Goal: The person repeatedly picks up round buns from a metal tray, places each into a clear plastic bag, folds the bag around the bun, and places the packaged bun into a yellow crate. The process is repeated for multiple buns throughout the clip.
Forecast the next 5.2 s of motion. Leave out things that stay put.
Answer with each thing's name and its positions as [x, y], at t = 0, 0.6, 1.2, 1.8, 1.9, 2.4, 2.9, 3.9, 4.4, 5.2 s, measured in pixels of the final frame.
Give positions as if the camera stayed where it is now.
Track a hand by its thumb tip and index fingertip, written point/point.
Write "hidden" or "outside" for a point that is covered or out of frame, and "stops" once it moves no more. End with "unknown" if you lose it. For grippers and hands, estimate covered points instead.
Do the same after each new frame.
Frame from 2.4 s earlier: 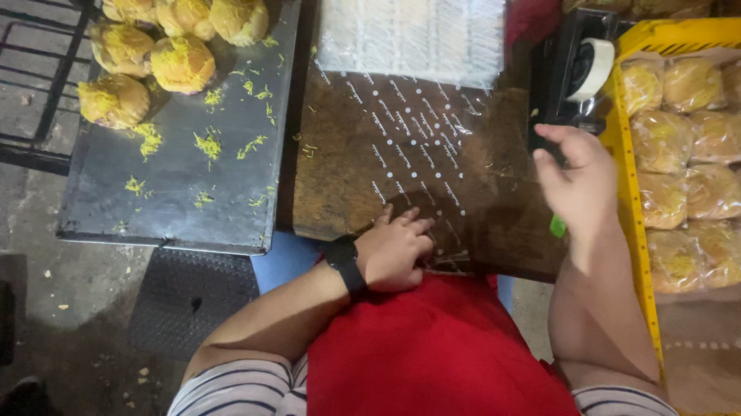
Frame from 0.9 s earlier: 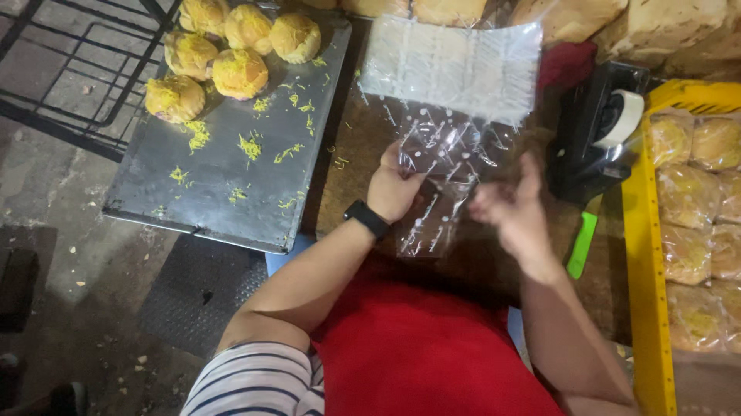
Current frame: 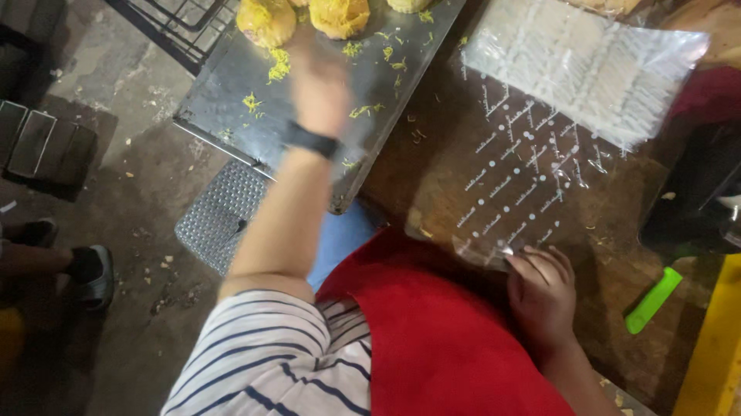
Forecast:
round bun with yellow topping: [266, 20] [281, 18] [398, 69] [528, 214] [536, 210] [523, 208] [516, 205] [507, 200] [507, 208] [519, 208]
clear printed plastic wrapper: [509, 191] [515, 202] [510, 223] [520, 210] [526, 204] [524, 201] [512, 201] [506, 195] [521, 204] [527, 205]
left hand: [329, 57]/[308, 25] [260, 20]/[263, 20] [367, 78]/[383, 64] [488, 239]/[512, 223] [490, 230]/[513, 216] [500, 202]/[487, 206] [511, 254]/[529, 215] [502, 239]/[521, 219] [498, 241]/[509, 223] [496, 239]/[507, 224]
right hand: [512, 264]/[510, 258] [514, 271]/[513, 260] [501, 295]/[501, 283] [521, 269]/[526, 263] [536, 247]/[544, 245] [549, 202]/[555, 198] [542, 205]/[547, 199] [530, 223]/[524, 207] [534, 248]/[536, 238] outside

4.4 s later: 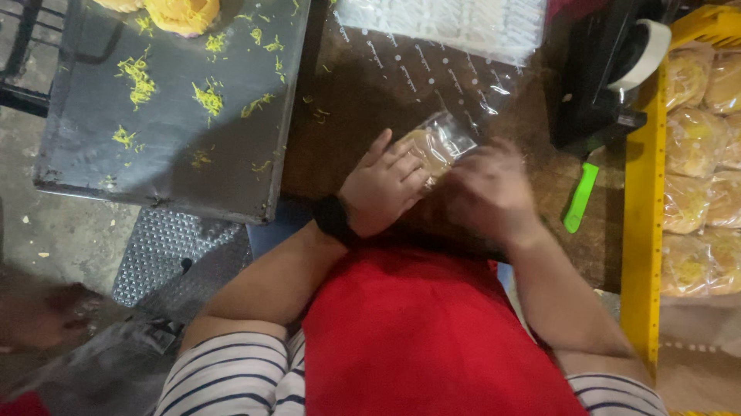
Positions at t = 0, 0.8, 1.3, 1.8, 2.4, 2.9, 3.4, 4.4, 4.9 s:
round bun with yellow topping: [419, 157] [430, 154] [430, 156] [431, 151] [457, 170] [453, 174] [463, 173] [452, 178] [449, 181]
clear printed plastic wrapper: [431, 149] [437, 148] [435, 147] [438, 146] [458, 171] [454, 179] [465, 177] [451, 183] [446, 188]
left hand: [422, 192]/[425, 171] [420, 190]/[425, 173] [420, 192]/[427, 177] [411, 168]/[405, 138] [433, 188]/[443, 159] [450, 193]/[453, 180] [450, 197]/[460, 178] [454, 188]/[458, 172] [451, 176]/[459, 153]
right hand: [456, 187]/[454, 177] [648, 124]/[646, 122] [443, 155]/[449, 160] [451, 193]/[459, 187] [474, 189]/[482, 162] [463, 193]/[463, 183] [455, 207]/[483, 176] [465, 188]/[468, 181] [467, 179]/[465, 167]

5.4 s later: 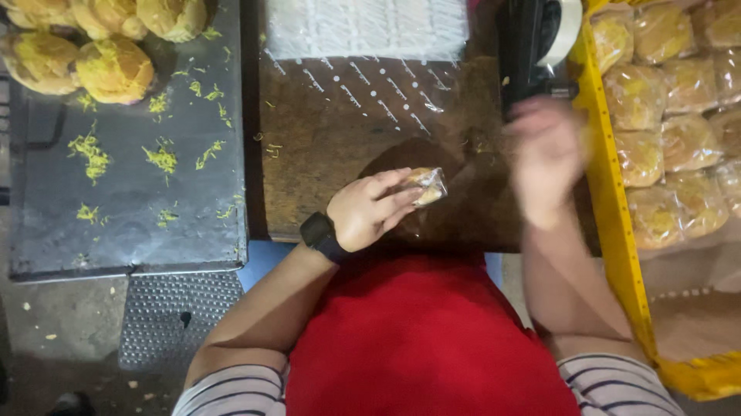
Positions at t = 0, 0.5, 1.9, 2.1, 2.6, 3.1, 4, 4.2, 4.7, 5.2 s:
round bun with yellow topping: [421, 186] [427, 186] [412, 194] [409, 194] [414, 183] [417, 191] [412, 182] [412, 188] [416, 199] [430, 197]
clear printed plastic wrapper: [425, 186] [429, 185] [412, 194] [411, 198] [419, 181] [424, 189] [414, 177] [414, 182] [416, 198] [431, 197]
left hand: [409, 211]/[419, 193] [415, 212]/[427, 195] [397, 213]/[394, 160] [403, 213]/[393, 148] [407, 208]/[381, 171] [403, 210]/[384, 183] [409, 206]/[409, 193] [410, 194]/[393, 176] [409, 196]/[423, 181] [416, 221]/[423, 199]
right hand: [528, 132]/[521, 122] [584, 86]/[575, 87] [432, 216]/[427, 168] [445, 213]/[443, 192] [451, 196]/[456, 189] [469, 195]/[461, 191] [427, 197]/[422, 186] [425, 194]/[433, 174] [432, 192]/[432, 189] [584, 79]/[586, 71]

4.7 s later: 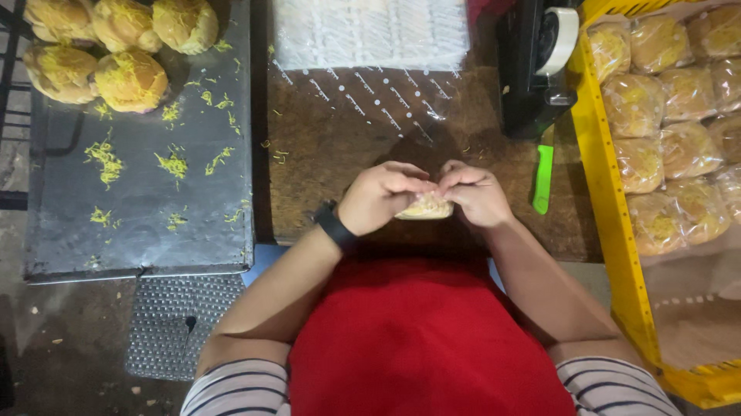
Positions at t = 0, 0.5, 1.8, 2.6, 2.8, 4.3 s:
round bun with yellow topping: [425, 202] [439, 200] [432, 186] outside outside outside
clear printed plastic wrapper: [425, 201] [440, 200] [433, 185] outside outside outside
left hand: [418, 199]/[432, 184] [424, 224]/[432, 202] [427, 211]/[417, 185] [416, 212]/[409, 175] stops
right hand: [440, 196]/[440, 192] [591, 86]/[593, 78] [439, 204]/[461, 178] outside outside outside

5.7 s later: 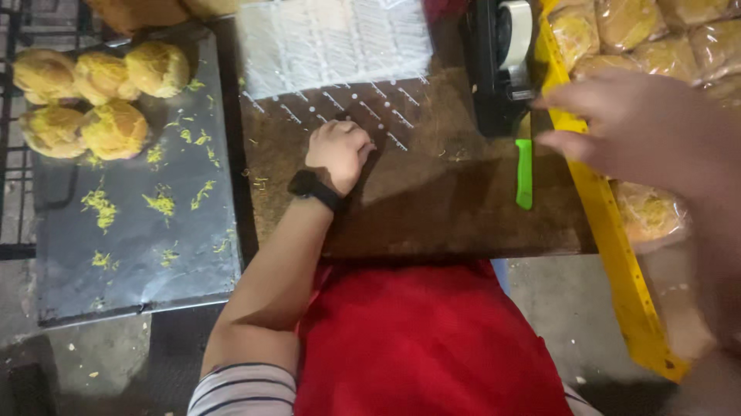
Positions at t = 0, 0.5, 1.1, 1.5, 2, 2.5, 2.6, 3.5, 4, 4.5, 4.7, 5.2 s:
round bun with yellow topping: [115, 131] [115, 131] [109, 126] [110, 128] [355, 174] [358, 175] [368, 178] [373, 194] [361, 210] [368, 202] stops
clear printed plastic wrapper: [347, 110] [359, 109] [371, 167] [368, 185] [365, 181] [358, 153] [366, 153] [389, 175] [375, 196] [382, 184] stops
left hand: [372, 147]/[367, 139] [379, 156]/[380, 150] [79, 139]/[87, 136] [86, 144]/[86, 139] [331, 214]/[348, 181] [322, 208]/[320, 187] [323, 191]/[322, 196] [370, 235]/[368, 190] [349, 201]/[348, 175] [351, 238]/[358, 220] [357, 236]/[364, 216] [357, 234]/[362, 216]
right hand: [554, 140]/[554, 102] [395, 140]/[388, 122] [406, 250]/[396, 241] [406, 267]/[392, 259] [398, 269]/[389, 261] [362, 159]/[368, 157] [366, 159]/[373, 156] [366, 139]/[366, 127] [373, 218]/[366, 212] [480, 126]/[491, 129] [537, 53]/[525, 69] [522, 112]/[511, 128]

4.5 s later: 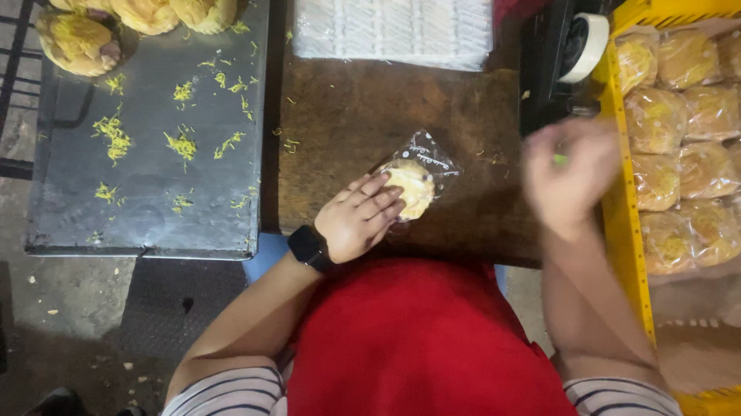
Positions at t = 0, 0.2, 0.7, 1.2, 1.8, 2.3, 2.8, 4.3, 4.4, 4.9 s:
round bun with yellow topping: [406, 188] [410, 185] [408, 185] [405, 185] [420, 190] [414, 196] [423, 190] [421, 180] [419, 184] [421, 188]
clear printed plastic wrapper: [416, 176] [418, 173] [416, 173] [417, 172] [424, 189] [416, 197] [427, 190] [421, 179] stops
left hand: [388, 220]/[401, 203] [394, 219]/[407, 200] [394, 218]/[406, 200] [393, 221]/[405, 203] [403, 216]/[409, 190] [411, 200]/[408, 157] [410, 209]/[426, 191] [419, 207]/[410, 182] [419, 199]/[403, 180] [412, 205]/[402, 148]
right hand: [540, 134]/[550, 139] [597, 78]/[579, 91] [570, 131]/[556, 144] [427, 192]/[457, 197] [434, 211]/[439, 187] [434, 198]/[436, 177] [561, 128]/[564, 115] [430, 200]/[452, 172] [424, 208]/[440, 167] [452, 211]/[454, 176]

